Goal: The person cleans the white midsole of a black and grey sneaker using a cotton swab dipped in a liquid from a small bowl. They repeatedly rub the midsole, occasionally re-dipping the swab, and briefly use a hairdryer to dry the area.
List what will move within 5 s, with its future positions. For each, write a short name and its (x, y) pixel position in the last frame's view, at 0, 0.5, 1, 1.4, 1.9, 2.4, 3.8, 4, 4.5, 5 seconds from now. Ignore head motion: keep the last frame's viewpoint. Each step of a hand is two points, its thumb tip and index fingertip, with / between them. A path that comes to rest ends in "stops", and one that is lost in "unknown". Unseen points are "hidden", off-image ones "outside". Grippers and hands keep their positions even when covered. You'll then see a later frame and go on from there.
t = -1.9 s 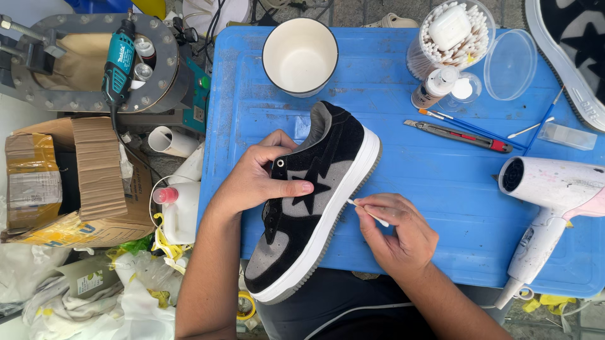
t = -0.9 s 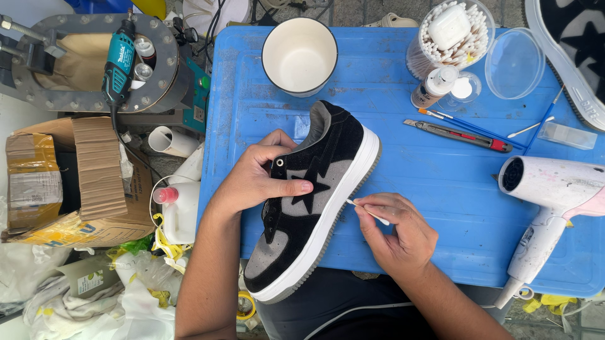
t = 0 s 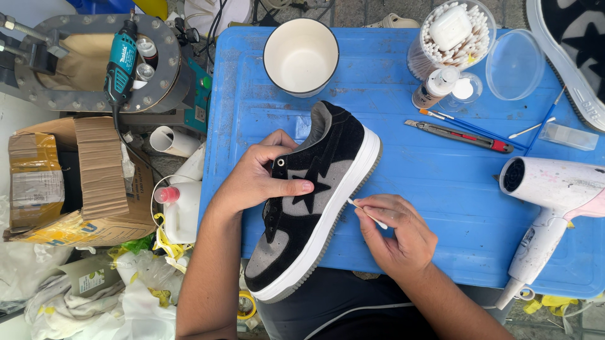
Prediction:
cotton swab: (368, 213) (367, 214) (375, 207) (397, 196) hidden hidden hidden hidden hidden hidden
cotton swab: hidden hidden hidden hidden hidden hidden (353, 50) (356, 53) (361, 63) (399, 194)
right hand: (357, 210)/(369, 208) (357, 208)/(367, 208) (365, 202)/(373, 202) (388, 196)/(410, 188) (532, 127)/(546, 101) (466, 52)/(478, 47) (361, 52)/(361, 45) (341, 47)/(333, 46) (376, 73)/(387, 67) (415, 189)/(410, 178)

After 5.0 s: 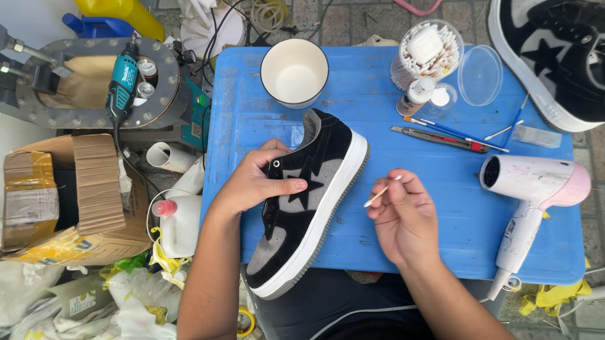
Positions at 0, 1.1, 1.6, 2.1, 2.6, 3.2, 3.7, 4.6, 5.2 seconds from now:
cotton swab: (383, 191) (351, 228) (352, 228) (352, 227) (353, 224) (354, 222) (353, 224) (351, 227) (351, 231)
right hand: (397, 185)/(392, 176) (346, 229)/(353, 222) (347, 229)/(353, 222) (346, 228)/(352, 222) (347, 227)/(352, 219) (349, 224)/(352, 216) (346, 225)/(351, 217) (345, 227)/(351, 223) (344, 229)/(351, 227)

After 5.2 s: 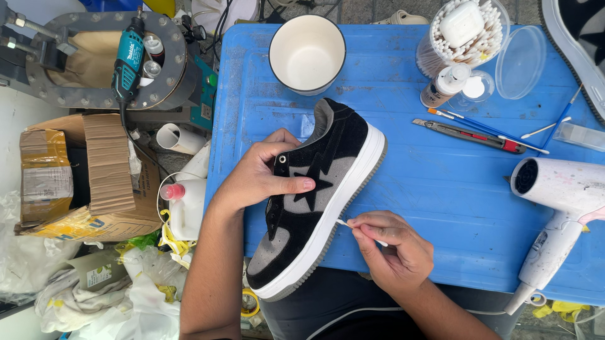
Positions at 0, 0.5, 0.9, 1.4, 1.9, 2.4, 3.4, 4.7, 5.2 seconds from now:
cotton swab: (362, 232) (361, 237) (366, 224) (364, 230) (366, 229) (367, 68) (371, 40) (369, 221) (367, 222)
right hand: (354, 230)/(363, 228) (353, 234)/(361, 234) (361, 223)/(368, 218) (357, 228)/(365, 227) (361, 229)/(367, 226) (370, 75)/(372, 74) (384, 31)/(382, 37) (361, 220)/(360, 212) (358, 220)/(356, 213)

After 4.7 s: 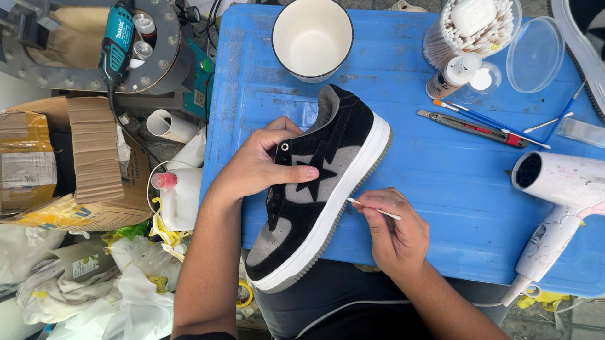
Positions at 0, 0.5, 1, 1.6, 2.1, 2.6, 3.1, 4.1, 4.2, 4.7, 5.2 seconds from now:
cotton swab: (373, 209) (371, 210) (373, 209) (371, 211) (369, 214) (369, 214) (366, 220) (320, 38) (320, 43) (389, 42) (376, 223)
right hand: (366, 209)/(364, 200) (362, 208)/(360, 201) (363, 207)/(360, 201) (360, 212)/(359, 205) (359, 214)/(357, 206) (360, 213)/(357, 207) (359, 218)/(356, 210) (315, 45)/(319, 37) (315, 50)/(319, 38) (408, 30)/(393, 34) (381, 225)/(374, 217)

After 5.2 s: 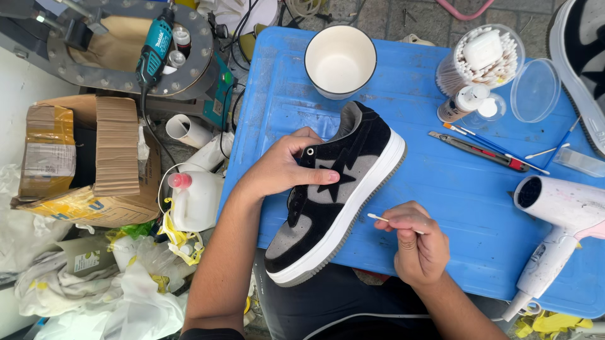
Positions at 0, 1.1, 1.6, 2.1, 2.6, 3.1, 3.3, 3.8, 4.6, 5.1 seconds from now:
cotton swab: (395, 224) (384, 214) (381, 218) (382, 218) (383, 215) (383, 217) (381, 220) (382, 216) (382, 216) (389, 213)
right hand: (400, 225)/(393, 218) (388, 219)/(382, 214) (386, 223)/(379, 218) (385, 225)/(378, 219) (386, 220)/(380, 215) (387, 222)/(379, 216) (385, 226)/(377, 220) (385, 221)/(379, 216) (385, 223)/(378, 217) (391, 216)/(385, 211)

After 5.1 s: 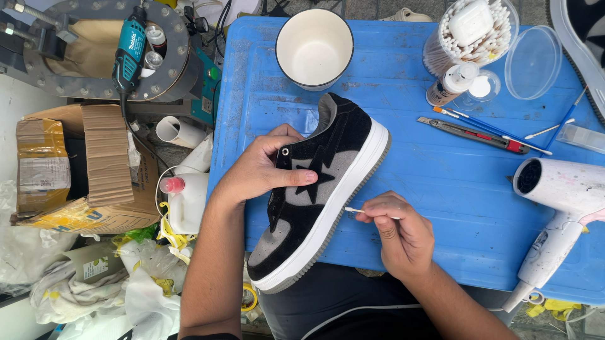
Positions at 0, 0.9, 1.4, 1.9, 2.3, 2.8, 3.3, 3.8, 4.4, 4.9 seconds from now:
cotton swab: (372, 213) (367, 208) (362, 212) (359, 215) (360, 214) (362, 212) (361, 215) stops
right hand: (374, 217)/(368, 211) (355, 208)/(356, 208) (349, 212)/(350, 208) (347, 216)/(346, 211) (348, 216)/(346, 212) (349, 213)/(349, 209) (349, 216)/(348, 213) stops

